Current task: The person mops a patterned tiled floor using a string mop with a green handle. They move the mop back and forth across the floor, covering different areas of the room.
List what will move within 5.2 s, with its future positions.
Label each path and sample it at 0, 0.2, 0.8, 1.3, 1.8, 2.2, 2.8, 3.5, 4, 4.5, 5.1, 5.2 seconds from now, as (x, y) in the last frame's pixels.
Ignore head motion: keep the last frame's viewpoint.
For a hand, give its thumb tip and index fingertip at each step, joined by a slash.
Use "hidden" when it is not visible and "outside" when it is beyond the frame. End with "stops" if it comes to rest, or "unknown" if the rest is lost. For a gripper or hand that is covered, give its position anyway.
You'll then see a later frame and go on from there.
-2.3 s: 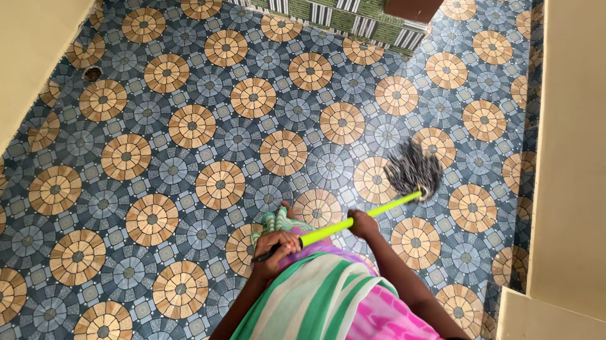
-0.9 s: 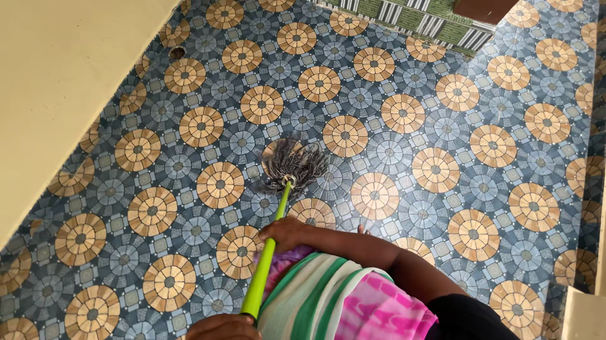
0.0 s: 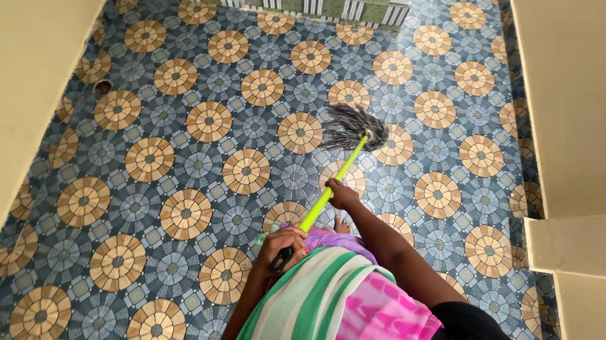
string mop with green handle: (345, 168) (370, 175) (334, 218) (280, 206) (361, 125) (470, 124) outside (512, 64) (454, 8) outside outside outside
left hand: (304, 250)/(298, 252) (316, 250)/(310, 250) outside (292, 339)/(283, 339) (375, 216)/(363, 213) (460, 163)/(438, 164) (550, 170)/(541, 167) (504, 57)/(488, 49) (548, 27)/(521, 19) outside outside/(593, 45) outside
right hand: (329, 202)/(325, 186) (348, 212)/(345, 193) (306, 250)/(305, 242) (276, 245)/(275, 235) (336, 162)/(337, 156) (417, 153)/(417, 146) (510, 190)/(542, 178) (452, 109)/(459, 96) (401, 68)/(406, 64) (453, 50)/(453, 46) (550, 116)/(555, 112) (563, 139)/(569, 136)

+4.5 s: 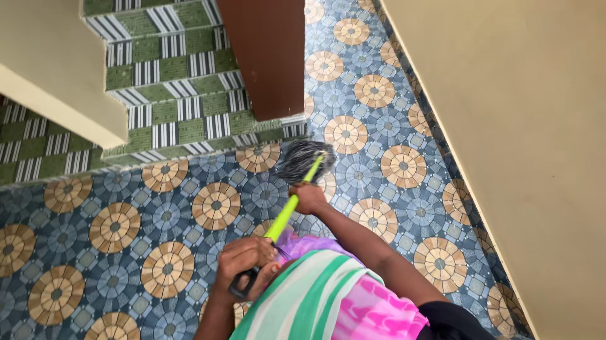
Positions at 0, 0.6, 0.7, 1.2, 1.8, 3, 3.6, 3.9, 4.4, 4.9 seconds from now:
string mop with green handle: (307, 178) (461, 225) (488, 257) outside outside outside (507, 242) (434, 169) (325, 123) (368, 85)
left hand: (280, 261)/(269, 264) (392, 256)/(380, 253) (415, 268)/(400, 263) outside outside (542, 313)/(529, 304) (429, 223)/(423, 226) (371, 190)/(365, 190) (305, 170)/(290, 162) (345, 116)/(339, 117)
right hand: (293, 204)/(292, 197) (411, 234)/(414, 226) (431, 256)/(435, 249) outside outside (527, 311)/(535, 303) (447, 243)/(449, 237) (396, 192)/(397, 184) (304, 163)/(311, 156) (354, 121)/(353, 117)

